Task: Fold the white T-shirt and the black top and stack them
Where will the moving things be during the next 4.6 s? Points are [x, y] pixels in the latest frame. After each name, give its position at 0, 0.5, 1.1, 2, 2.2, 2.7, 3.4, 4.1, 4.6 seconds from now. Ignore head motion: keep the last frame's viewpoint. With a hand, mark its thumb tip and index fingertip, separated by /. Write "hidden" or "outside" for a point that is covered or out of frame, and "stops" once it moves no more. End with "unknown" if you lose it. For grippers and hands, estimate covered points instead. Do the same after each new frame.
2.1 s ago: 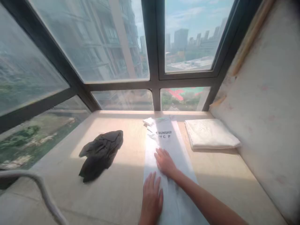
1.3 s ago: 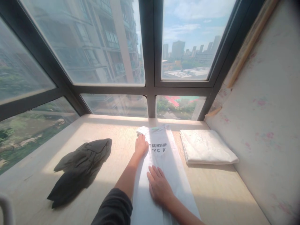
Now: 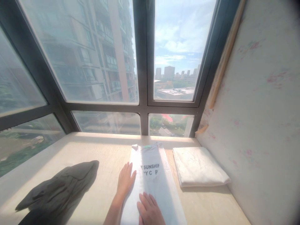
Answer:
white T-shirt with black lettering: [151, 189] [151, 189] [151, 189] [151, 189] [151, 189] [151, 189] [159, 222] [158, 224] outside
left hand: [133, 170]/[131, 164] outside/[124, 215] outside outside outside outside outside outside outside
right hand: [140, 217]/[136, 204] [147, 209]/[141, 207] outside outside/[166, 217] outside/[167, 223] outside outside outside/[159, 221] outside/[159, 216]

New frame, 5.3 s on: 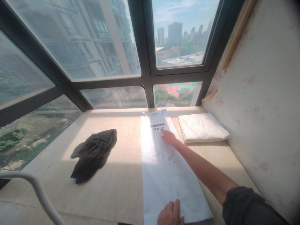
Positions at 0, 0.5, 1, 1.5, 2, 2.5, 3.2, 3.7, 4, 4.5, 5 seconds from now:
white T-shirt with black lettering: [166, 164] [167, 163] [166, 163] [166, 163] [167, 170] [168, 168] [167, 160] [166, 159] [164, 149] [162, 150] [163, 153]
left hand: [178, 222]/[179, 202] [177, 223]/[181, 212] [170, 217]/[168, 203] outside/[166, 212] outside unknown
right hand: [162, 136]/[161, 131] [162, 133]/[160, 131] [181, 165]/[175, 157] [195, 218]/[186, 203] outside/[192, 222] [210, 208]/[199, 209] [189, 165]/[184, 163] [189, 160]/[186, 160] [178, 136]/[175, 136] [172, 139]/[168, 135] [170, 154]/[167, 146]

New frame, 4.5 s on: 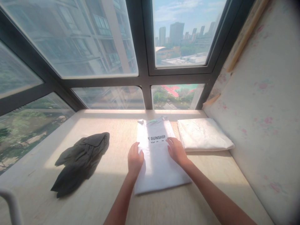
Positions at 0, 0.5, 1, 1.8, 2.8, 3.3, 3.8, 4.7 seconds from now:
white T-shirt with black lettering: [158, 157] [160, 161] [160, 182] [162, 178] [161, 182] [161, 182] [161, 182] [160, 171]
left hand: [144, 151]/[143, 144] [158, 170]/[158, 158] [153, 199]/[155, 186] [139, 140]/[137, 138] [148, 202]/[151, 194] unknown
right hand: [171, 147]/[166, 141] [167, 163]/[164, 154] [174, 192]/[168, 182] [168, 134]/[167, 132] [180, 189]/[170, 185] outside [183, 177]/[175, 170] [166, 124]/[165, 124]

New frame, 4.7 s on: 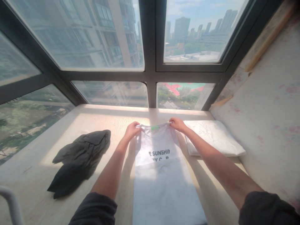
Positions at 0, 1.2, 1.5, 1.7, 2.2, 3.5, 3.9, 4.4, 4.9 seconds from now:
white T-shirt with black lettering: [163, 174] [166, 199] [166, 199] [166, 198] [167, 202] [241, 203] [212, 127] [207, 128] [215, 136]
right hand: [171, 125]/[170, 125] outside [209, 209]/[205, 199] [203, 210]/[198, 198] [202, 216]/[196, 193] [295, 181]/[280, 172] [227, 121]/[231, 116] [230, 139]/[221, 136] [243, 157]/[231, 147]

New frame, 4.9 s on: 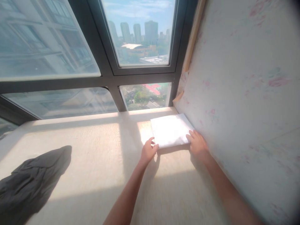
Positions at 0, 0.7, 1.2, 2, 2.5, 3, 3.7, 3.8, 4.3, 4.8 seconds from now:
black sleeveless top: [32, 183] [32, 183] [31, 189] [108, 181] [133, 183] [126, 175] [121, 186] [122, 186] [125, 183] [130, 185]
left hand: [155, 145]/[154, 140] [126, 186]/[130, 182] [42, 207]/[30, 206] [122, 213]/[124, 198] [113, 196]/[113, 183] [83, 190]/[81, 180] [102, 214]/[98, 200] [113, 216]/[111, 202] outside/[122, 213] [77, 221]/[84, 211]
right hand: [194, 142]/[186, 136] [169, 135]/[171, 131] [159, 187]/[154, 177] [159, 185]/[154, 176] [151, 205]/[146, 195] [163, 183]/[163, 176] [167, 182]/[166, 174] [163, 187]/[160, 178] [150, 207]/[143, 203] [162, 199]/[155, 188]

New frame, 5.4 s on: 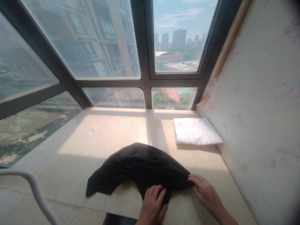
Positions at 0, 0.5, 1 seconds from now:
black sleeveless top: [141, 170] [142, 167] [147, 173]
left hand: [164, 205]/[167, 191] [141, 178]/[145, 172] [133, 149]/[134, 147]
right hand: [196, 186]/[187, 180] [196, 170]/[190, 158] [197, 171]/[181, 146]

